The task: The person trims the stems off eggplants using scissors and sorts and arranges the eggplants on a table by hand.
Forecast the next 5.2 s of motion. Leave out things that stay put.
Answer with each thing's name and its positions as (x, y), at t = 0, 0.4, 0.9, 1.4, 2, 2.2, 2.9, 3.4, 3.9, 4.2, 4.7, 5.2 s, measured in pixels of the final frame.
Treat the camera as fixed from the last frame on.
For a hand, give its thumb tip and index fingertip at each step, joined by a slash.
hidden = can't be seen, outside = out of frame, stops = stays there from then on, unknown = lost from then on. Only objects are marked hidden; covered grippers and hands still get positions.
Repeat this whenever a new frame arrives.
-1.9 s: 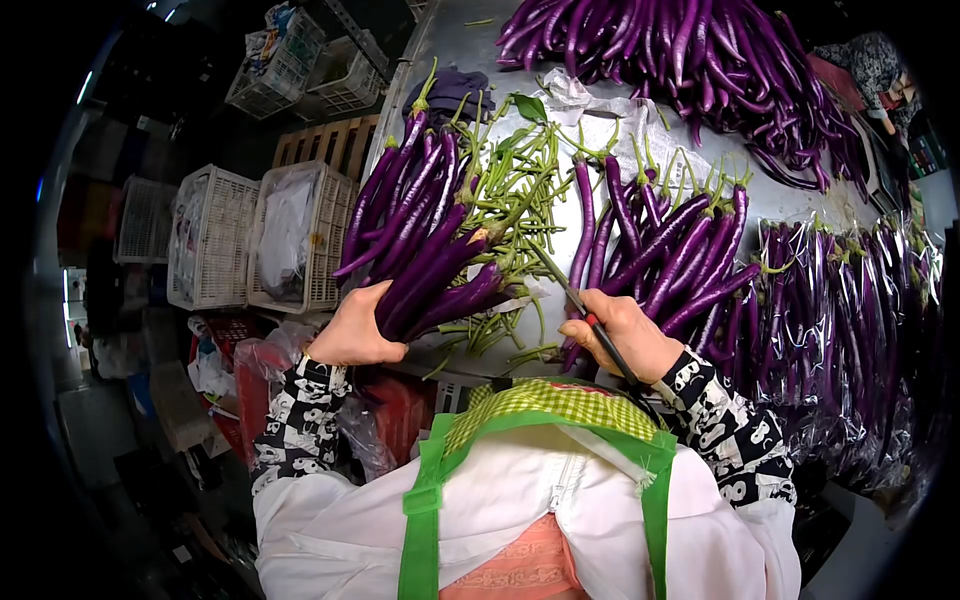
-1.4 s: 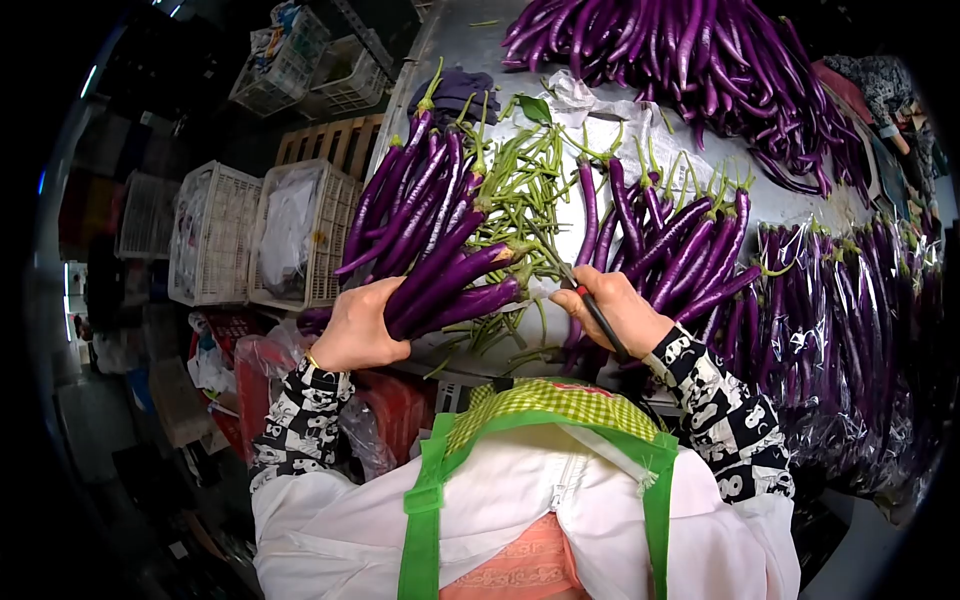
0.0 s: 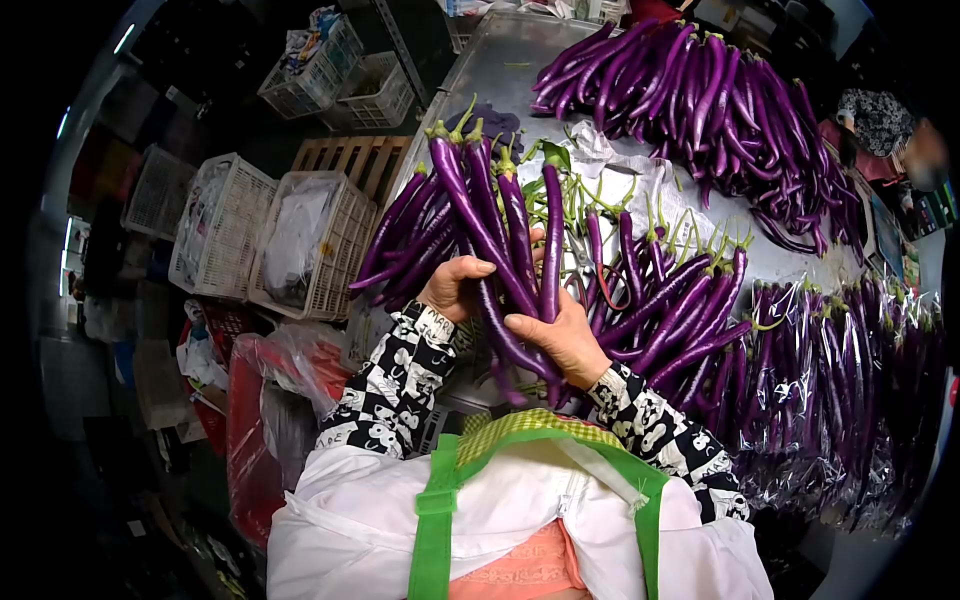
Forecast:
red and black handled scissors: (597, 277) (597, 277) (597, 277) (597, 277) (597, 277) (597, 277) (597, 277) (597, 277) (581, 271) (585, 287) (699, 369) (691, 343)
bunch of long purple eggplants: (507, 247) (515, 253) (501, 267) (441, 218) (592, 246) (633, 214) (769, 78) (770, 100) hidden hidden hidden hidden
bunch of long purple eggplants: (638, 285) (638, 285) (638, 285) (638, 285) (638, 285) (638, 285) (638, 285) (638, 285) (638, 285) (638, 285) (624, 307) (647, 320)
left hand: (488, 267)/(536, 231) (503, 243)/(534, 237) (505, 255)/(516, 240) (462, 230)/(460, 206) (590, 236)/(600, 226) (630, 252)/(615, 203) (470, 270)/(454, 260) (470, 263)/(462, 237) (572, 349)/(561, 338) (587, 347)/(587, 340) (623, 317)/(614, 313) (648, 358)/(656, 344)
right hand: (508, 320)/(517, 285) (515, 313)/(535, 277) (547, 305)/(531, 298) (557, 335)/(545, 305) (553, 306)/(571, 268) (590, 292)/(617, 252) (769, 107)/(788, 93) (761, 107)/(778, 89) (588, 297)/(601, 260) (592, 308)/(609, 279) (689, 363)/(704, 355) (677, 349)/(705, 341)

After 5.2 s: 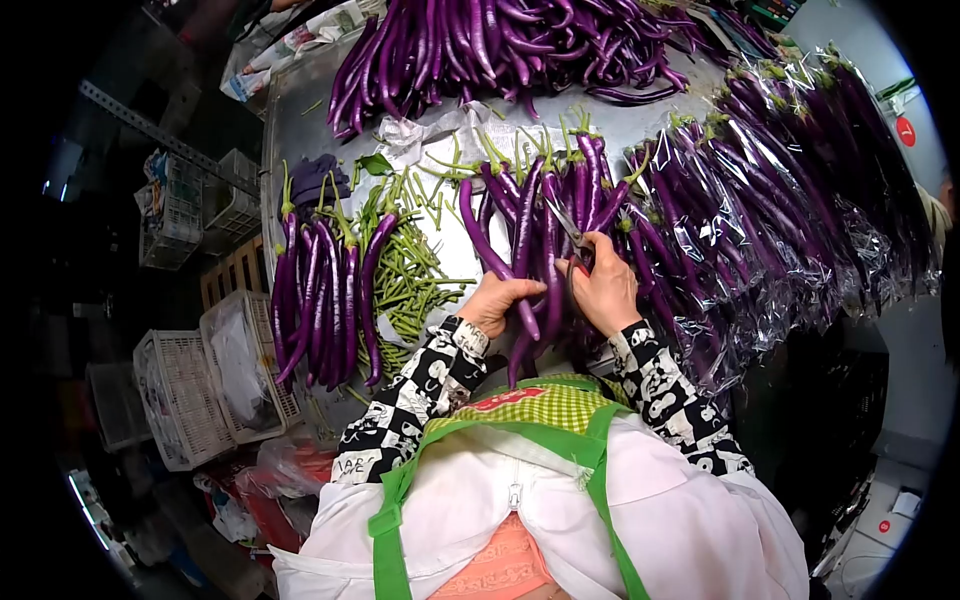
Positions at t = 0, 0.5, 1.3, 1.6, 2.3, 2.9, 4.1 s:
red and black handled scissors: (578, 247) (585, 250) (606, 250) (535, 275) (449, 253) (455, 298) (449, 294)
bunch of long purple eggplants: (518, 255) (518, 251) (423, 253) (344, 287) (326, 330) (322, 333) (327, 354)
left hand: (541, 287)/(545, 269) (534, 280)/(551, 270) (437, 305)/(450, 270) (367, 361)/(375, 321) (345, 416)/(345, 372) (345, 407)/(340, 367) (338, 422)/(345, 372)
right hand: (565, 261)/(590, 237) (570, 262)/(597, 241) (584, 256)/(605, 235) (512, 296)/(530, 259) (434, 280)/(459, 249) (438, 298)/(435, 304) (434, 297)/(449, 314)

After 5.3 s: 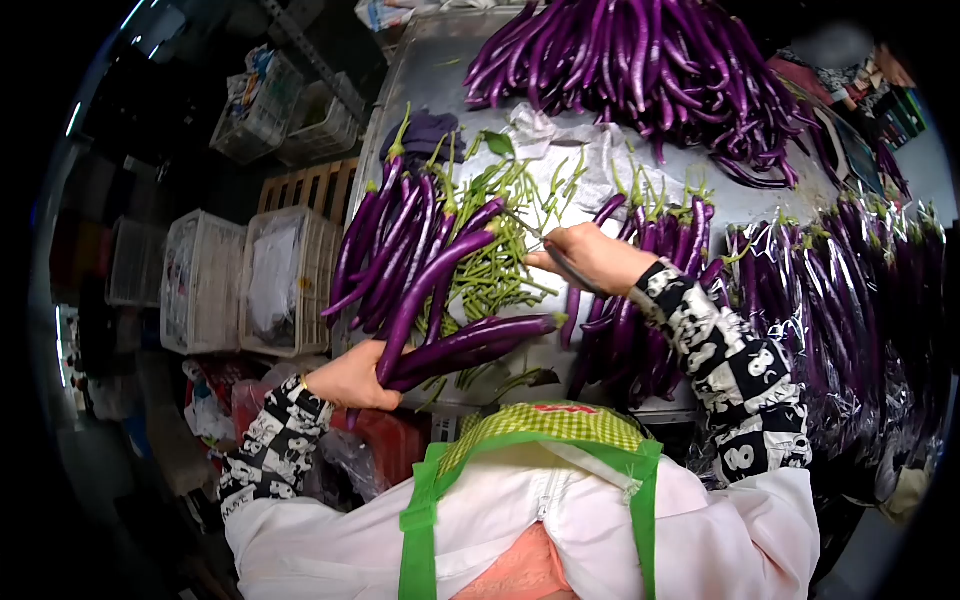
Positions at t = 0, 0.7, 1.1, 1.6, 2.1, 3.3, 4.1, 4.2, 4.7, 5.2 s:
red and black handled scissors: (552, 252) (544, 274) (555, 274) (555, 274) (555, 274) (717, 350) (695, 323) (662, 318) (656, 313) (597, 304)
bunch of long purple eggplants: (442, 330) (402, 279) (405, 225) (709, 43) hidden hidden hidden hidden hidden hidden
bunch of long purple eggplants: (653, 262) (653, 262) (653, 262) (653, 262) (653, 262) (663, 303) (656, 296) (625, 289) (556, 306) (560, 308)
left hand: (401, 401)/(420, 367) (369, 358)/(393, 311) (427, 321)/(420, 254) (580, 223)/(574, 167) (559, 289)/(552, 282) (650, 312)/(635, 295) (624, 297)/(640, 286) (588, 286)/(609, 281) (524, 287)/(561, 291) (549, 308)/(568, 302)
right hand: (528, 264)/(562, 264) (555, 292)/(567, 287) (467, 327)/(482, 253) (668, 49)/(667, 41) (706, 35)/(723, 26) (700, 337)/(709, 330) (667, 313)/(683, 298) (636, 316)/(644, 302) (635, 305)/(651, 280) (575, 302)/(600, 287)

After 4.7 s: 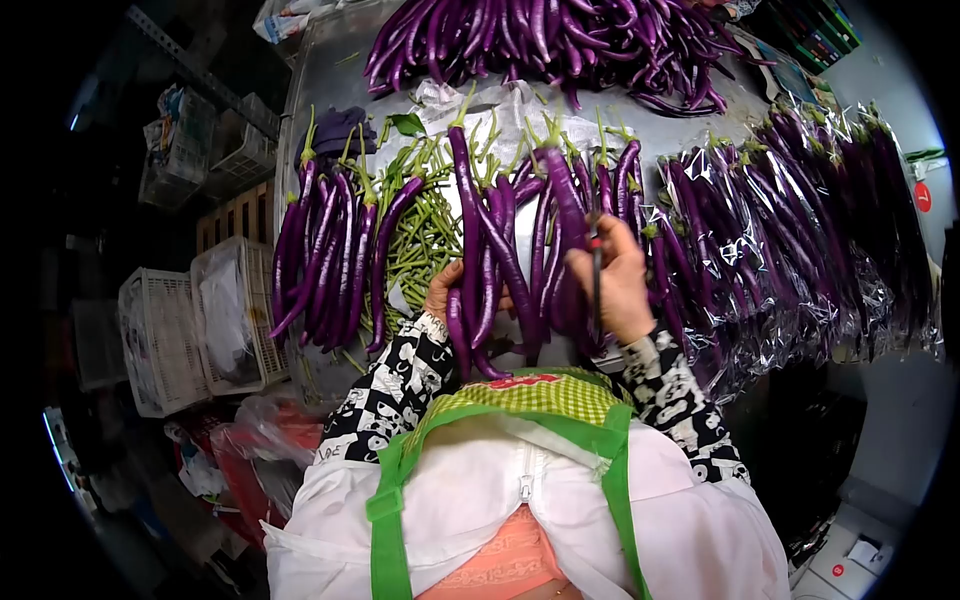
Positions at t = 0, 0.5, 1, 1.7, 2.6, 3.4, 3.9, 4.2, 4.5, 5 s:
red and black handled scissors: (595, 255) (534, 260) (531, 249) (502, 271) (493, 265) (473, 272) (498, 264) (488, 262) (498, 264) (486, 238)
bunch of long purple eggplants: (487, 270) (493, 271) (493, 254) (478, 238) (385, 276) (379, 316) (357, 325) (365, 331) (356, 310) (367, 312)
left hand: (453, 259)/(493, 254) (486, 275)/(506, 265) (479, 275)/(501, 247) (471, 259)/(487, 250) (395, 353)/(399, 299) (386, 402)/(388, 334) (354, 415)/(382, 363) (362, 428)/(386, 366) (355, 409)/(357, 337) (353, 394)/(344, 327)
right hand: (571, 252)/(583, 223) (510, 262)/(534, 242) (513, 237)/(535, 221) (478, 271)/(493, 233) (479, 290)/(489, 262) (456, 279)/(467, 279) (486, 284)/(502, 265) (472, 280)/(490, 261) (486, 273)/(496, 277) (475, 253)/(491, 260)

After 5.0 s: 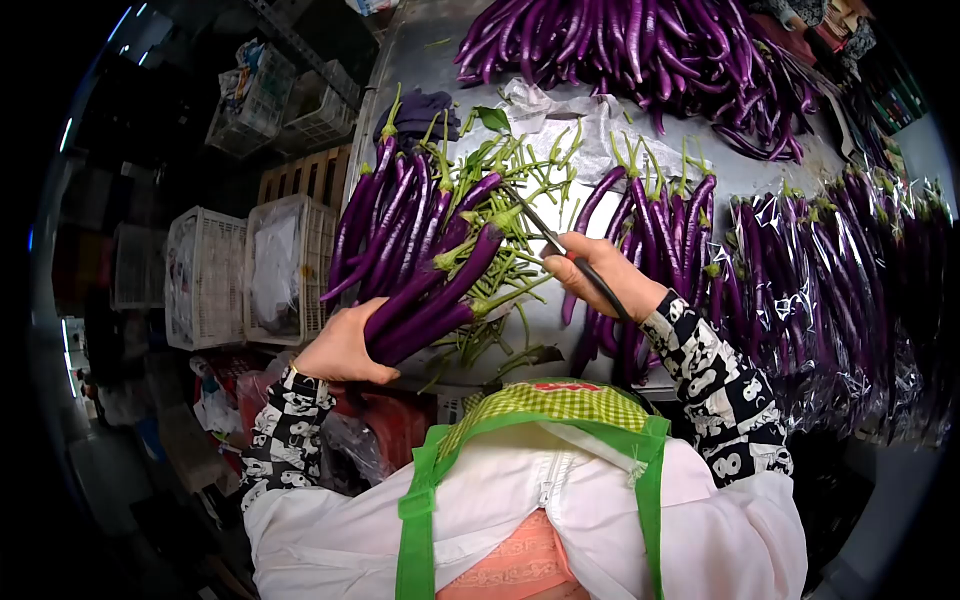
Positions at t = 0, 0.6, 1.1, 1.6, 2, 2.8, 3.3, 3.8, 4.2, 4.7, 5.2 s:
red and black handled scissors: (558, 247) (544, 293) (522, 296) (550, 248) (500, 282) hidden hidden hidden hidden (506, 260) (506, 260)
bunch of long purple eggplants: (430, 297) (424, 272) (406, 263) (379, 227) (368, 222) (518, 255) (503, 254) (520, 227) (580, 137) outside (737, 26)
left hand: (396, 372)/(400, 305) (401, 348)/(394, 275) (374, 320)/(358, 253) (379, 293)/(350, 228) (339, 242)/(403, 174) (507, 223)/(512, 227) (483, 224)/(500, 227) (521, 223)/(526, 216) (564, 170)/(558, 120) (546, 121)/(539, 94) (570, 279)/(562, 259)
right hand: (546, 261)/(559, 270) (529, 320)/(544, 291) (509, 309)/(511, 303) (526, 263)/(541, 260) (499, 273)/(511, 247) (551, 249)/(538, 262) (515, 262)/(516, 248) (505, 277)/(532, 231) (539, 233)/(574, 162) outside (739, 43)/(767, 37)

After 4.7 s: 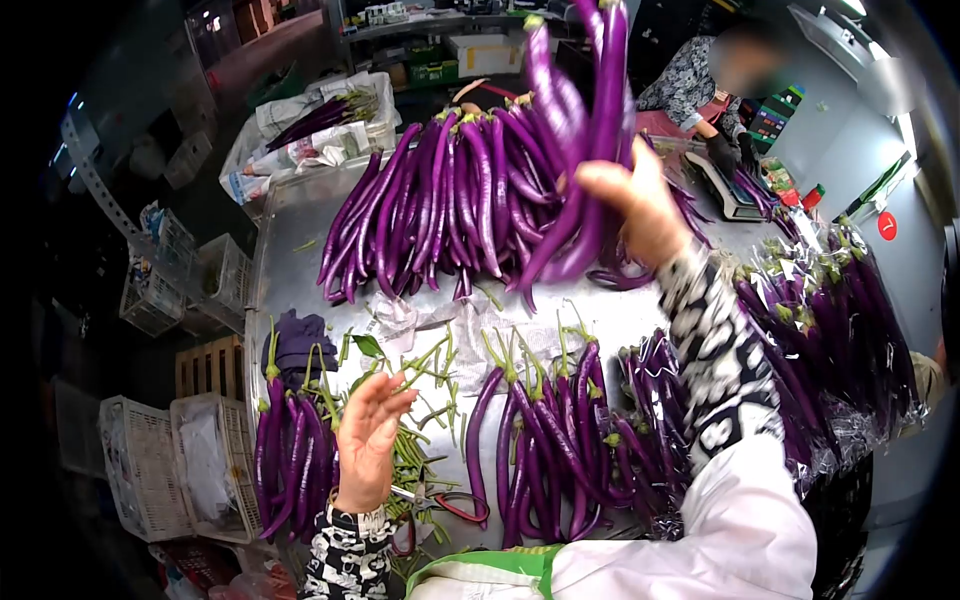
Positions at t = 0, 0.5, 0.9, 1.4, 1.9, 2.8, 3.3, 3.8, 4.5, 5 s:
bunch of long purple eggplants: (528, 442) (528, 442) (528, 442) (527, 459) (469, 442) (486, 476) (467, 481) (456, 484) (472, 476) (475, 471)
left hand: (396, 426)/(386, 375) (473, 496)/(462, 477) (483, 483)/(465, 463) (480, 465)/(461, 459) (441, 441)/(418, 432) (483, 495)/(490, 465) (466, 498)/(478, 480) (446, 489)/(462, 481) (489, 501)/(491, 493) (483, 484)/(490, 477)
right hand: (585, 174)/(582, 144) (600, 170)/(629, 148) (590, 322)/(604, 295) (584, 497)/(589, 484) (527, 522)/(558, 476) (499, 519)/(496, 500) (477, 484)/(477, 473) (459, 526)/(461, 492) (498, 511)/(523, 506) (504, 496)/(517, 494)

